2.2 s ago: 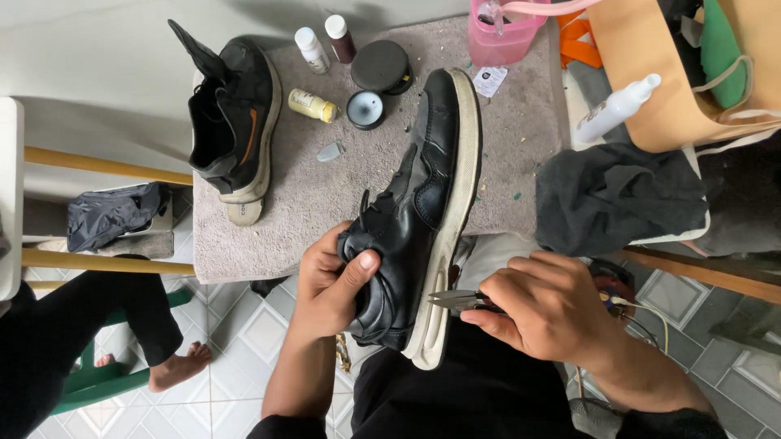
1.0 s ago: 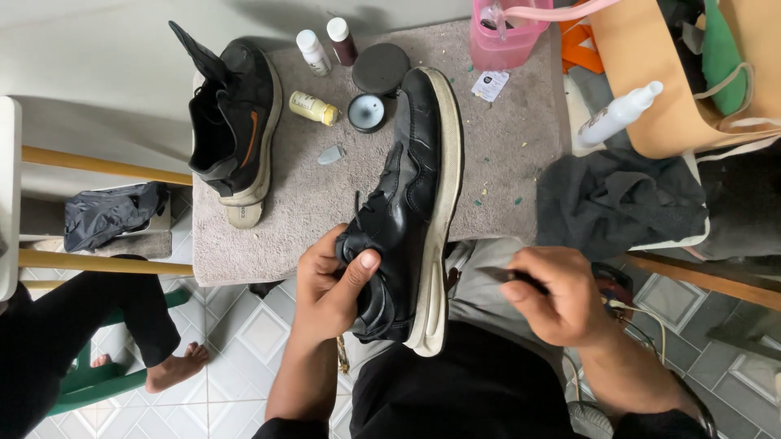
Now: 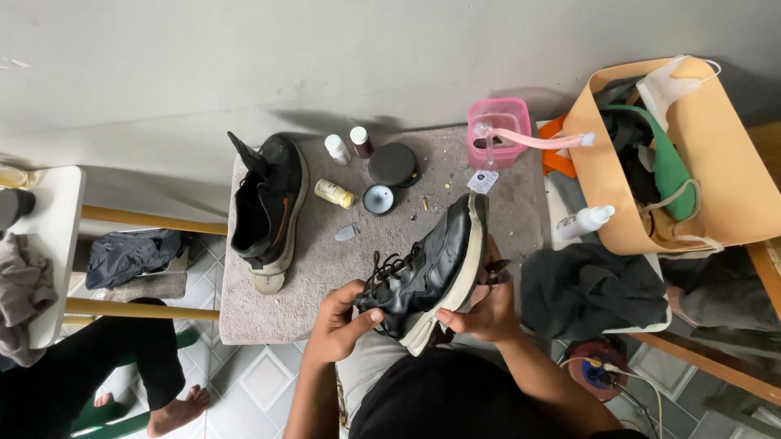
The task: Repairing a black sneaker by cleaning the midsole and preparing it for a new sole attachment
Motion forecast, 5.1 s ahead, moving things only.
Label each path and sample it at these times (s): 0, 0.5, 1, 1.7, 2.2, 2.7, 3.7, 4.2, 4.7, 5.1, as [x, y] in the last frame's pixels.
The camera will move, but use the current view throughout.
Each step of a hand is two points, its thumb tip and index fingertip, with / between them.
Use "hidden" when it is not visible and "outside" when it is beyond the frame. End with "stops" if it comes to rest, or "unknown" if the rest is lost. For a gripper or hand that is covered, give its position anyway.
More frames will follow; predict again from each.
black sneaker with white sole: [430, 274] [421, 274] [401, 278] [406, 295] [406, 304] [422, 246] [449, 228] [451, 228] [449, 226] [445, 227]
metal thread snips: [493, 273] [476, 293] [485, 295] [496, 297] [487, 261] [478, 223] [422, 302] [508, 306] [540, 297] [559, 294]
left hand: [381, 312]/[372, 312] [373, 320]/[360, 251] [400, 337]/[387, 240] [354, 348]/[405, 292] [347, 339]/[382, 254] [381, 292]/[364, 245] [411, 274]/[403, 232] [414, 268]/[402, 228] [413, 265]/[397, 226] [413, 267]/[399, 240]
right hand: [440, 308]/[463, 238] [431, 322]/[470, 287] [428, 326]/[464, 286] [458, 313]/[492, 301] [449, 273]/[483, 277] [449, 230]/[490, 239] [406, 309]/[429, 301] [476, 319]/[501, 306] [528, 311]/[523, 306] [566, 305]/[539, 301]

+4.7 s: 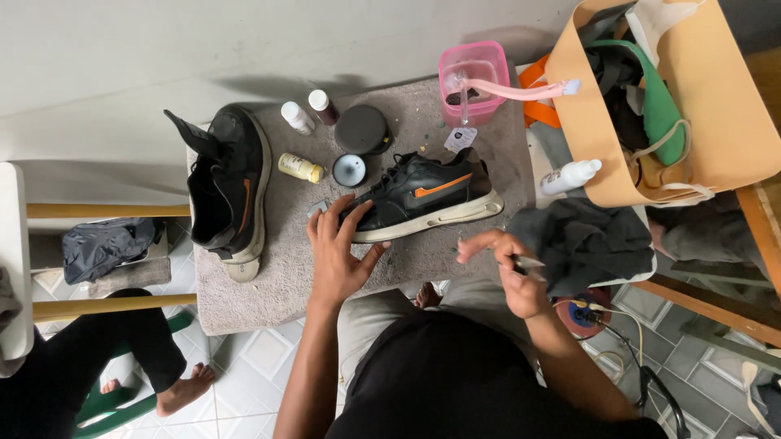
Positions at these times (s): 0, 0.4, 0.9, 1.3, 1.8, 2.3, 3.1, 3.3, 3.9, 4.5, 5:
black sneaker with white sole: [425, 198] [420, 198] [405, 204] [400, 202] [397, 202] [398, 202] [397, 200] [398, 202] [397, 203] [404, 208] [419, 206]
metal thread snips: [525, 266] [545, 259] [496, 259] [460, 250] [411, 236] [411, 231] [417, 226] [416, 226] [420, 223] [460, 214] [498, 207]
left hand: [390, 243]/[369, 203] [391, 244]/[372, 218] [369, 226]/[356, 216] [360, 226]/[347, 219] [361, 229]/[347, 221] [360, 230]/[347, 221] [360, 229]/[346, 220] [360, 229]/[346, 221] [360, 229]/[347, 221] [377, 242]/[358, 227] [400, 263]/[378, 235]
right hand: [513, 283]/[509, 275] [553, 272]/[525, 267] [515, 259]/[477, 258] [446, 259]/[447, 251] [403, 244]/[417, 235] [404, 241]/[415, 234] [410, 234]/[421, 228] [410, 235]/[420, 227] [414, 231]/[427, 222] [450, 221]/[460, 223] [487, 210]/[491, 212]

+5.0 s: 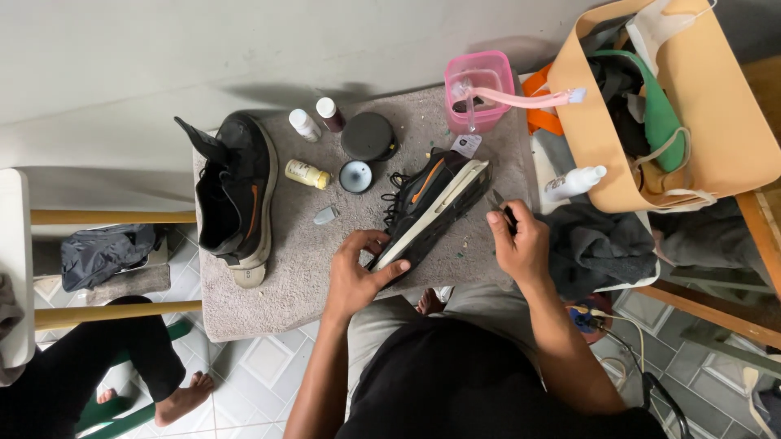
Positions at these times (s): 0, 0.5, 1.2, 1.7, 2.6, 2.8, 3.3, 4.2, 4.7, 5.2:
metal thread snips: [504, 211] [485, 236] [500, 229] [452, 270] [410, 287] [406, 296] [392, 301] [390, 293] [92, 299] [1, 230]
small clear plastic cap: [326, 215] [326, 215] [326, 220] [357, 250] [384, 290] hidden hidden [373, 290] [143, 266] outside
left hand: [408, 266]/[386, 239] [347, 252]/[363, 246] [335, 225]/[322, 214] [364, 261]/[357, 251] [387, 302]/[392, 288] [399, 308]/[404, 298] [394, 302]/[396, 291] [391, 295]/[382, 317] [101, 290]/[120, 293] outside/[17, 250]
right hand: [493, 214]/[497, 216] [475, 266]/[440, 221] [501, 238]/[492, 251] [448, 279]/[457, 269] [415, 299]/[434, 285] [404, 312]/[424, 293] [386, 316]/[375, 272] [383, 312]/[371, 266] [477, 281]/[471, 253] [491, 272]/[497, 249]

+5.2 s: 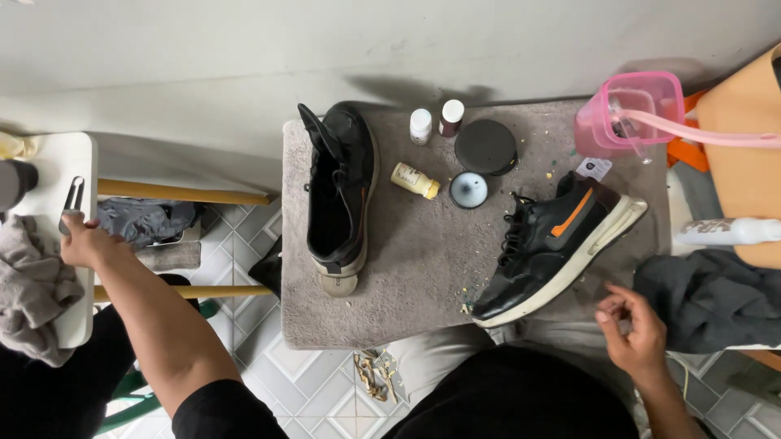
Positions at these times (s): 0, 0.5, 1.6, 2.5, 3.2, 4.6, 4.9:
black sneaker with white sole: [556, 250] [556, 250] [556, 250] [568, 300] [533, 288] [536, 304] [536, 305]
metal thread snips: [72, 201] [59, 189] [75, 217] stops
small clear plastic cap: [67, 223] hidden [86, 232] stops
left hand: [68, 215]/[85, 224] [53, 203]/[75, 215] [225, 292]/[229, 292] [473, 350]/[467, 337] [448, 301]/[433, 266] [452, 314]/[446, 272] [459, 317]/[452, 275]
right hand: [602, 312]/[610, 287] [612, 311]/[614, 286] [637, 322]/[622, 297] [591, 284]/[614, 274] [578, 267]/[590, 251] [604, 312]/[589, 303] [604, 313]/[589, 304]

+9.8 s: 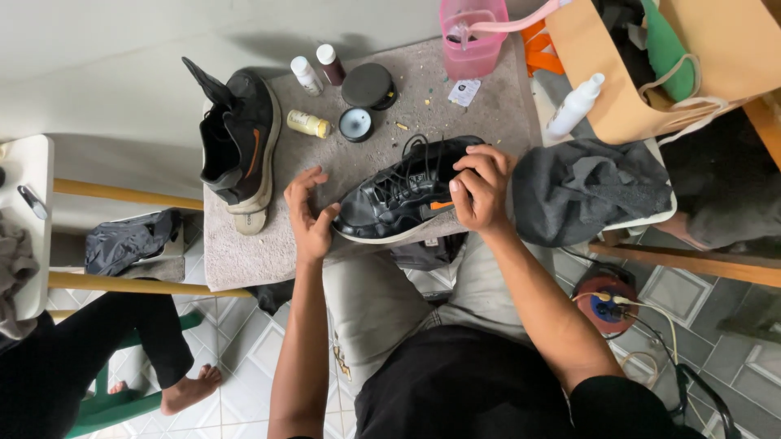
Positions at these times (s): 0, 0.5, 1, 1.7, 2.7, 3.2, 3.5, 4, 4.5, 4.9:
round black sponge pad: [366, 85] [366, 85] [366, 85] [366, 85] [365, 81] [468, 111] [683, 141] [523, 121] [490, 141] [514, 113]
open round polish tin: [355, 124] [355, 124] [355, 124] [355, 124] [355, 124] [348, 87] [489, 125] stops
left hand: [338, 207]/[326, 179] [324, 197]/[319, 179] [362, 165]/[363, 151] [412, 151]/[415, 131] [360, 147]/[347, 105] [364, 120]/[342, 66] [471, 154]/[487, 104] [468, 149]/[473, 71] [393, 176]/[396, 159] [400, 161]/[405, 164]
right hand: [454, 180]/[460, 192] [453, 204]/[463, 199] [441, 185]/[446, 169] [416, 151]/[422, 146] [368, 86]/[376, 40] [479, 118]/[485, 80] [684, 162]/[710, 135] [529, 133]/[523, 103] [500, 156]/[486, 132] [520, 116]/[513, 95]

